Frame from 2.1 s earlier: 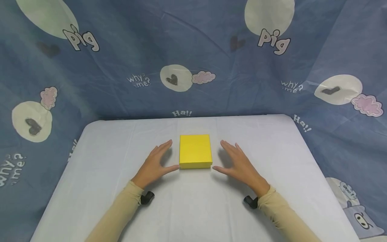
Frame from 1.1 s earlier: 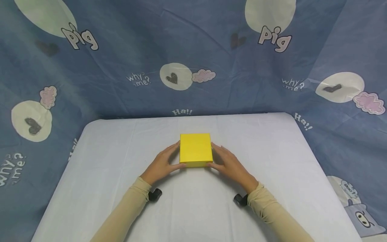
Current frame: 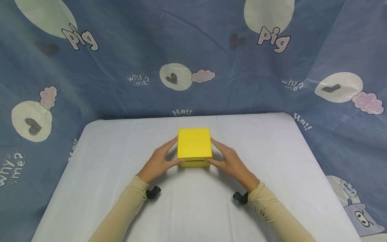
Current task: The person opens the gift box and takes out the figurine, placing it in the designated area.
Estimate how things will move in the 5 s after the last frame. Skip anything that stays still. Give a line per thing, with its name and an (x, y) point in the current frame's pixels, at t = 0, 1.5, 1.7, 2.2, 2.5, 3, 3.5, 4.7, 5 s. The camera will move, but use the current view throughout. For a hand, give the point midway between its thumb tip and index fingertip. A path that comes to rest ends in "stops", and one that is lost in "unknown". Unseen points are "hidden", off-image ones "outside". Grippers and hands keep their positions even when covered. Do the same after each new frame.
yellow gift box lid: (195, 144) (155, 135) (155, 139) (155, 147) (155, 149) stops
left hand: (176, 147) (133, 139) (133, 142) (135, 147) (135, 150) (136, 151) (136, 152) (150, 150) (163, 150)
right hand: (202, 148) (167, 138) (166, 141) (165, 143) (163, 143) (162, 142) (162, 142) (172, 141) (180, 147)

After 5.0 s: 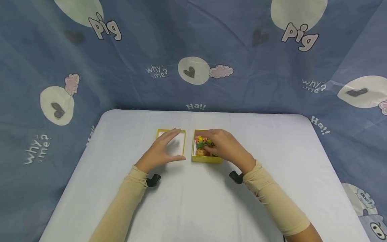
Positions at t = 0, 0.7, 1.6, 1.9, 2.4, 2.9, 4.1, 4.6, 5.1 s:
yellow minion figurine with dark goggles: (215, 145) (215, 145) (215, 146) (216, 147) (217, 147) (218, 146) (221, 143) (227, 144) (235, 145)
left hand: (178, 144) (189, 144) (193, 143) stops
right hand: (194, 141) (208, 147) (208, 148) (207, 147) (208, 146) (208, 143) (216, 139) (221, 139) (229, 141)

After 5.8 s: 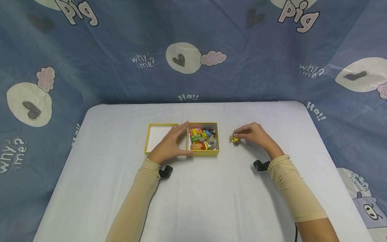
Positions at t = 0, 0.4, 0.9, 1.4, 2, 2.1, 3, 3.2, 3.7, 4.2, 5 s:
right hand: (228, 135) (228, 135) (228, 134) (228, 134) (228, 134) (228, 134) (229, 134) (229, 134) (225, 131) (218, 130) (205, 130)

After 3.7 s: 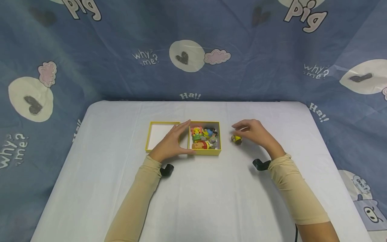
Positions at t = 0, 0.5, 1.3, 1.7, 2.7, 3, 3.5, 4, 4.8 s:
right hand: (227, 130) (220, 129) (207, 130) (203, 130) (199, 132) (199, 133) (198, 134) (201, 139) (202, 140)

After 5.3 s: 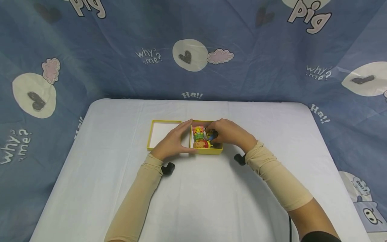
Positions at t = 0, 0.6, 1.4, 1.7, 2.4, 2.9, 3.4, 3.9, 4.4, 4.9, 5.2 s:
minion figurine in blue overalls: (211, 135) (211, 135) (212, 135) (213, 134) (216, 134) (218, 133) (222, 133) (228, 133) (234, 133) (240, 135) (244, 135)
right hand: (203, 138) (203, 138) (204, 137) (205, 137) (208, 135) (210, 134) (215, 133) (221, 134) (226, 134) (233, 135) (237, 136)

